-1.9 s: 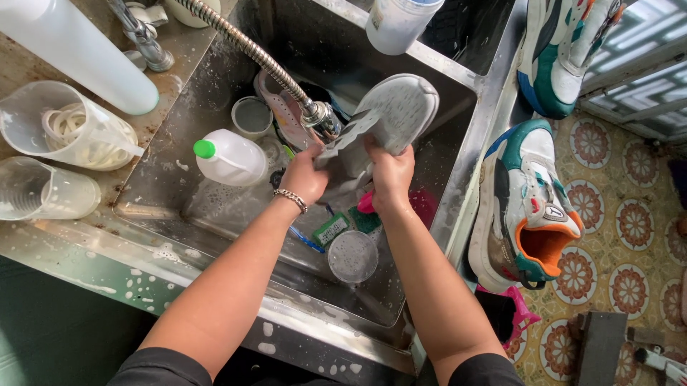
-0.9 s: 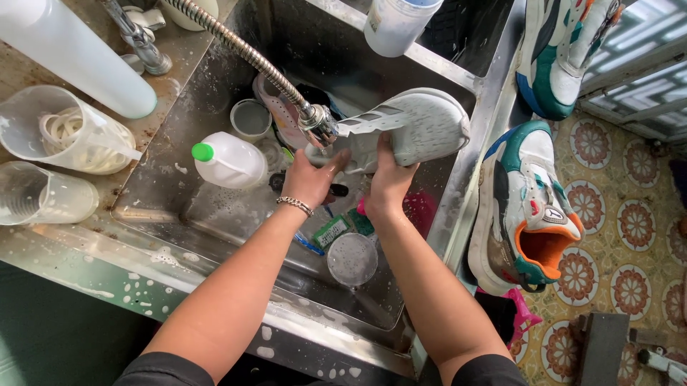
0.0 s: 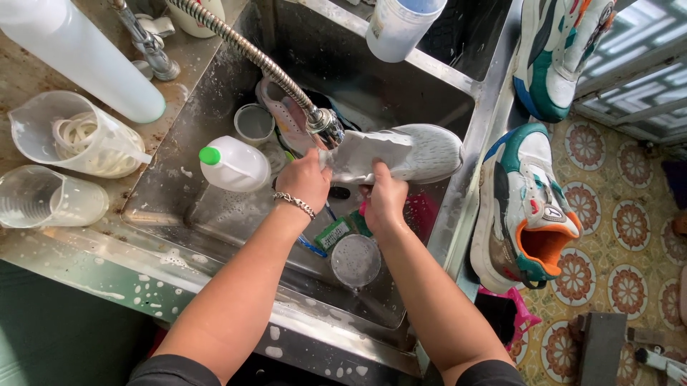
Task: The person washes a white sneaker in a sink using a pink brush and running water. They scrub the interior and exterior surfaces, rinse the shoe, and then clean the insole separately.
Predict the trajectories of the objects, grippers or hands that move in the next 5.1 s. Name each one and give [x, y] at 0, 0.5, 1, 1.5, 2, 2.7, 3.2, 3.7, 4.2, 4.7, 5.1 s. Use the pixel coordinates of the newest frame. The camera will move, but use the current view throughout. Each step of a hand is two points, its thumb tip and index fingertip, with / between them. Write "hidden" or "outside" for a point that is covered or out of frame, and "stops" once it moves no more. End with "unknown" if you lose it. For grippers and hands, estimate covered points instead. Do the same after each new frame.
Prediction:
white sneaker: [392, 154] [404, 140] [397, 189] [363, 151] [287, 119] [289, 112] [327, 111] [331, 143] [321, 175] [330, 192] [326, 194]
left hand: [327, 168]/[316, 167] [331, 158]/[319, 177] [352, 172]/[353, 157] [333, 158]/[334, 150] [270, 130]/[259, 117] [281, 132]/[261, 116] [321, 145]/[302, 113] [326, 178]/[322, 159] [300, 127]/[300, 131] [313, 148]/[316, 159] [301, 131]/[301, 146]
right hand: [372, 156]/[375, 168] [388, 146]/[416, 160] [394, 188]/[414, 171] [377, 144]/[365, 148] [341, 142]/[336, 145] [350, 136]/[340, 149] [340, 143]/[336, 142] [350, 140]/[342, 167] [344, 167]/[346, 187] [337, 170]/[349, 185] [337, 170]/[347, 189]

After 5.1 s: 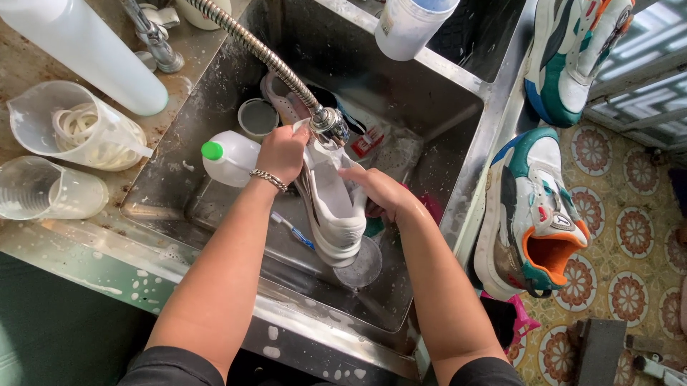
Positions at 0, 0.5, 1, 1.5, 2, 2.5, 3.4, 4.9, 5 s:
white sneaker: [333, 198] [323, 180] [323, 180] [347, 192] [350, 175] stops
white insole: hidden hidden hidden [347, 176] [342, 201] [255, 217] [200, 215] [231, 216] [236, 222]
pink scrub brush: [396, 197] [396, 197] [396, 197] [396, 197] [396, 197] [396, 197] [396, 197] [347, 258] [352, 260]
left hand: [307, 129]/[305, 144] [297, 121]/[296, 125] [307, 125]/[302, 125] [314, 161]/[309, 145] [339, 206]/[320, 177] [250, 230]/[224, 196] [204, 254]/[149, 221] [209, 235]/[197, 209] [245, 248]/[206, 209]
right hand: [342, 171]/[351, 189] [335, 186]/[351, 179] [335, 173]/[344, 173] [366, 159]/[360, 166] [342, 236]/[345, 221] [322, 220]/[324, 219] [178, 6]/outside [351, 269]/[360, 252] [344, 261]/[349, 251]

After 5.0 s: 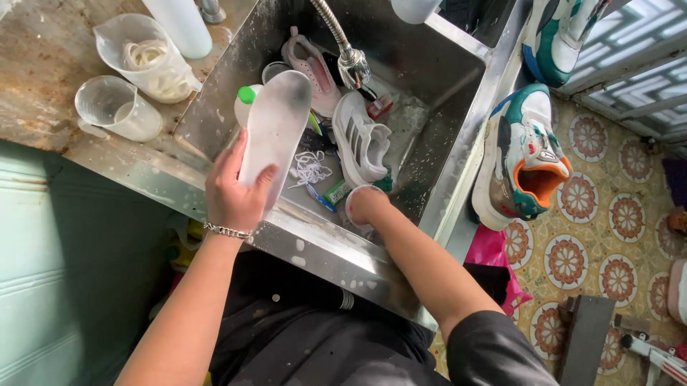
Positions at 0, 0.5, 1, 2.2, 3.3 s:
white insole: [274, 142] [331, 211] [321, 258] [329, 285] [341, 277]
pink scrub brush: [363, 204] [405, 194] [364, 235] [378, 239] [352, 271]
left hand: [281, 162]/[249, 130] [314, 250]/[311, 194] [321, 291]/[299, 245] [312, 318]/[312, 287] [341, 317]/[321, 259]
right hand: [354, 212]/[358, 206] [392, 205]/[412, 183] [353, 245]/[367, 217] [370, 245]/[379, 221] [345, 281]/[352, 251]

